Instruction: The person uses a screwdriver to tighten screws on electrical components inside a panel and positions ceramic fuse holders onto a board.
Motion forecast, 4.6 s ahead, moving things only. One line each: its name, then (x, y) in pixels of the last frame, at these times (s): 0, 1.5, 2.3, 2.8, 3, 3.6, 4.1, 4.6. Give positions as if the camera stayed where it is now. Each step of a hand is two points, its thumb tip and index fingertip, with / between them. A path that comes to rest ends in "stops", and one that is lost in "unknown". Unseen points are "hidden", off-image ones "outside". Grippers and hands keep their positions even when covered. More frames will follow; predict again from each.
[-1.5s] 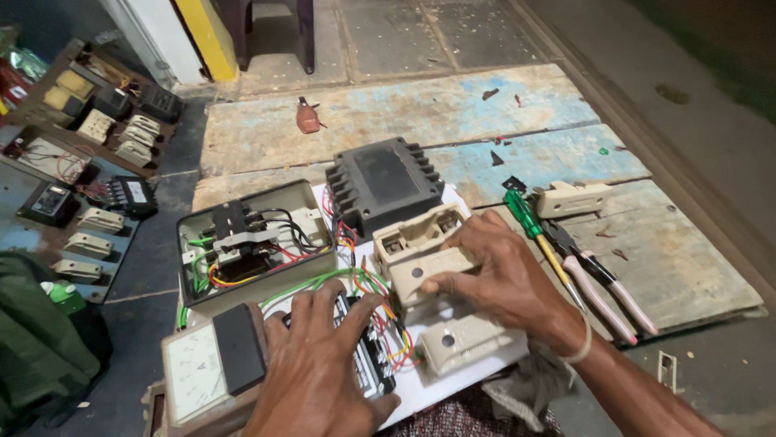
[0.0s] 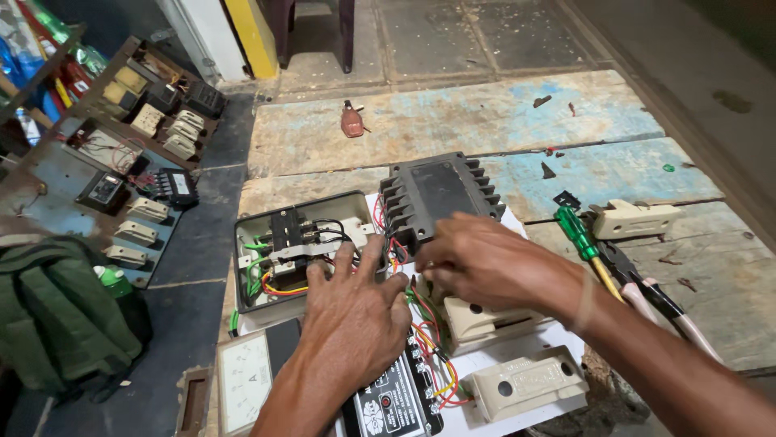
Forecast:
green screwdriver handle: (575, 232) (575, 232) (575, 232) (575, 232) (575, 232) (575, 232) (568, 216) (605, 189)
left hand: (402, 301)/(401, 277) (420, 286)/(408, 268) (415, 279)/(409, 271) (401, 291)/(411, 268) (401, 287)/(413, 269) (407, 285)/(415, 266) (405, 279)/(411, 272) (404, 280)/(404, 271)
right hand: (435, 279)/(427, 268) (429, 270)/(426, 257) (429, 271)/(439, 266) (432, 267)/(435, 262) (432, 269)/(428, 261) (427, 279)/(426, 265) (572, 229)/(584, 217) (601, 210)/(606, 208)

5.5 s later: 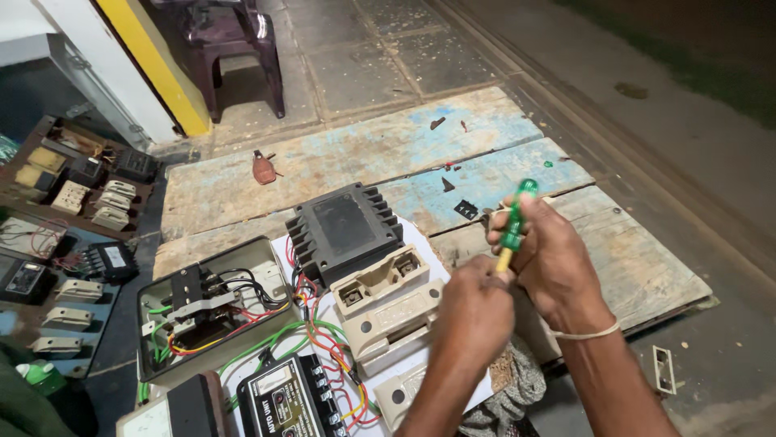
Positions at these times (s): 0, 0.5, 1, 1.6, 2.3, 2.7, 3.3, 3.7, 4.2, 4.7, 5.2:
green screwdriver handle: (519, 215) (552, 223) (617, 248) (515, 297) (497, 299) (504, 296) (654, 215) (637, 205) (538, 228) (408, 273) (367, 289)
yellow-sleeved screwdriver shaft: (502, 263) (548, 277) (512, 299) (409, 261) (417, 261) (426, 254) (550, 261) (529, 263) (500, 294) hidden hidden
left hand: (499, 279)/(504, 280) (547, 280)/(553, 300) (488, 249)/(495, 252) (358, 237)/(398, 256) (380, 237)/(414, 256) (403, 230)/(436, 249) (544, 268)/(578, 286) (458, 339)/(469, 330) (288, 300)/(288, 298) (300, 330)/(298, 327) (315, 330)/(311, 310)
right hand: (526, 195)/(511, 207) (558, 170)/(552, 211) (635, 174)/(604, 226) (540, 270)/(523, 288) (502, 294)/(495, 296) (526, 289)/(512, 289) (711, 184)/(628, 243) (663, 172)/(606, 237) (510, 227)/(515, 260) (394, 285)/(394, 284) (375, 300)/(360, 282)

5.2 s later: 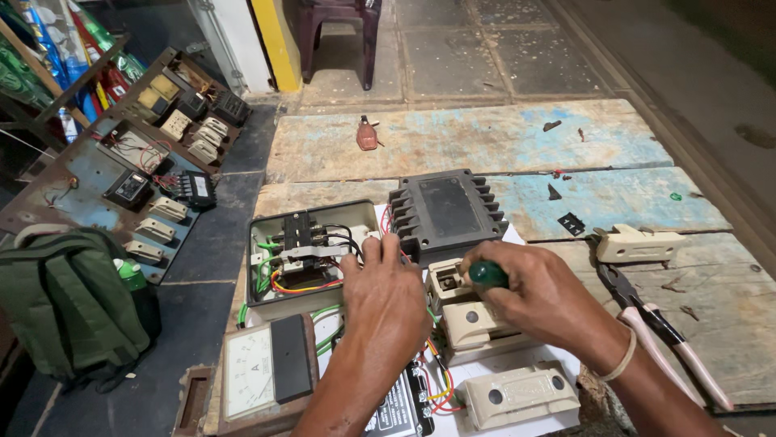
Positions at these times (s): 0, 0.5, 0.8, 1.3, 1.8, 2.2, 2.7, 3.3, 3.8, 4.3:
green screwdriver handle: (486, 274) (502, 265) (507, 254) (459, 261) (489, 229) (499, 227) (506, 229) stops
left hand: (410, 301)/(408, 282) (409, 293)/(410, 274) (416, 297)/(420, 279) (413, 290)/(421, 270) (410, 301)/(423, 279) (415, 310)/(417, 293) (418, 300)/(416, 284) (414, 305)/(414, 294) (417, 299)/(414, 287) (418, 298)/(417, 288)
right hand: (486, 287)/(470, 267) (479, 269)/(482, 275) (477, 266)/(471, 266) (454, 282)/(457, 276) (468, 248)/(461, 243) (481, 246)/(469, 238) (476, 247)/(476, 244) (474, 243)/(474, 246) stops

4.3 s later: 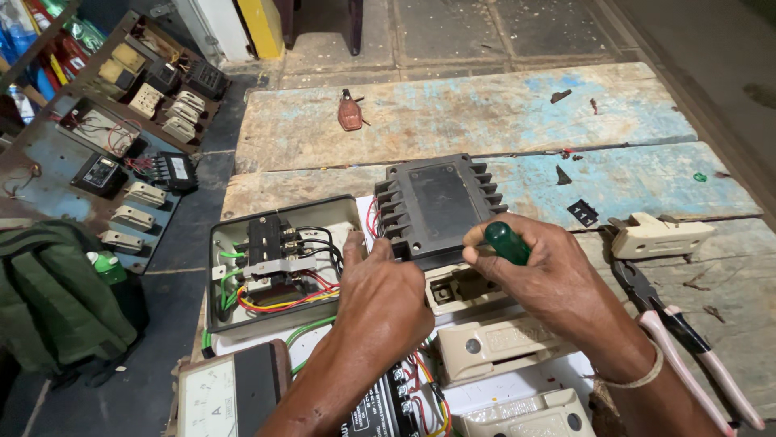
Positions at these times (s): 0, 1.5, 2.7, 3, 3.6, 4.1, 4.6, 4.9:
right hand: (470, 257)/(471, 260) (479, 242)/(482, 247) (475, 245)/(482, 255) stops

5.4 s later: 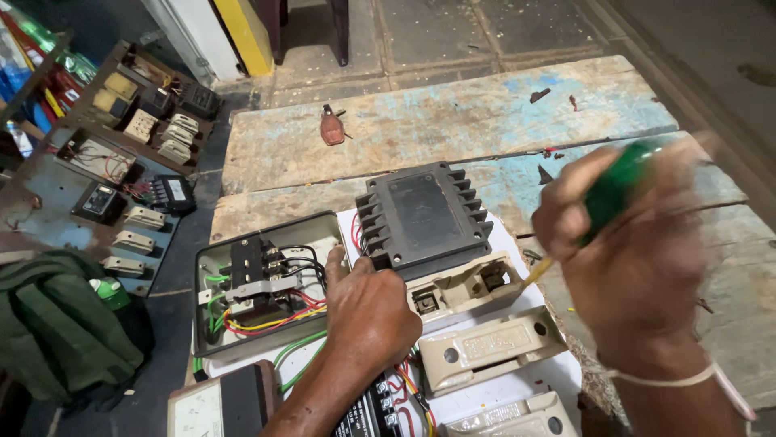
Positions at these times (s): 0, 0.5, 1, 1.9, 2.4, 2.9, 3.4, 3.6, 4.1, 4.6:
green screwdriver handle: (615, 189) (586, 191) (591, 195) (507, 210) (461, 241) (488, 224) (448, 246) (467, 236) (464, 230) (456, 228)
yellow-sleeved screwdriver shaft: (535, 274) (479, 269) (474, 272) (441, 281) (419, 300) (437, 287) (417, 304) (423, 300) stops
right hand: (665, 176)/(576, 221) (657, 151)/(574, 211) (667, 160)/(573, 227) (515, 208)/(485, 158) (440, 266)/(429, 197) (451, 231)/(459, 171) (433, 259)/(414, 196) (437, 247)/(437, 186) (437, 232)/(436, 178) (427, 236)/(436, 179)

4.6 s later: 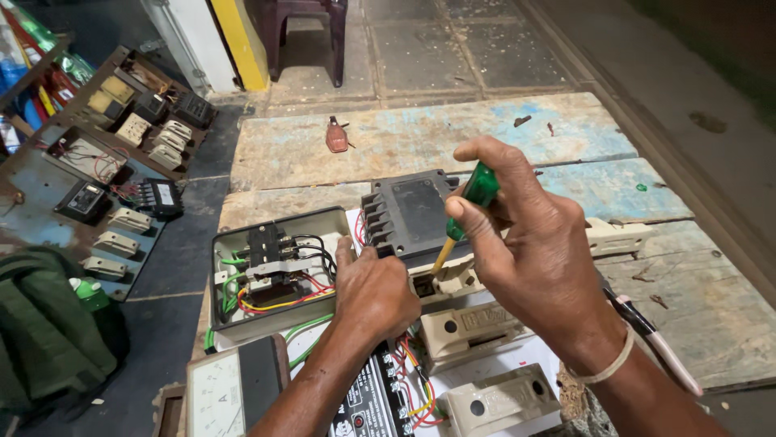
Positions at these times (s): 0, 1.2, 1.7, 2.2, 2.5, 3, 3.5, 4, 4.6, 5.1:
green screwdriver handle: (474, 198) (516, 187) (489, 193) (496, 192) (481, 193) (486, 197) (482, 200) hidden hidden (470, 199)
yellow-sleeved screwdriver shaft: (443, 256) (448, 248) (445, 246) (449, 248) (434, 250) (432, 255) (435, 255) (425, 257) (428, 259) (427, 253)
left hand: (402, 301)/(395, 292) (428, 307)/(409, 273) (426, 307)/(410, 277) (426, 307)/(409, 277) (425, 307)/(408, 277) (427, 308)/(411, 273) (412, 300)/(409, 273) (425, 301)/(410, 276) (428, 309)/(409, 277) (413, 309)/(407, 283)
right hand: (449, 205)/(458, 157) (522, 139)/(513, 193) (519, 123)/(497, 172) (533, 115)/(509, 172) (466, 146)/(492, 191) (478, 145)/(489, 197) (490, 146)/(482, 200) (447, 148)/(444, 202) (474, 138)/(469, 202) (463, 141)/(481, 202)

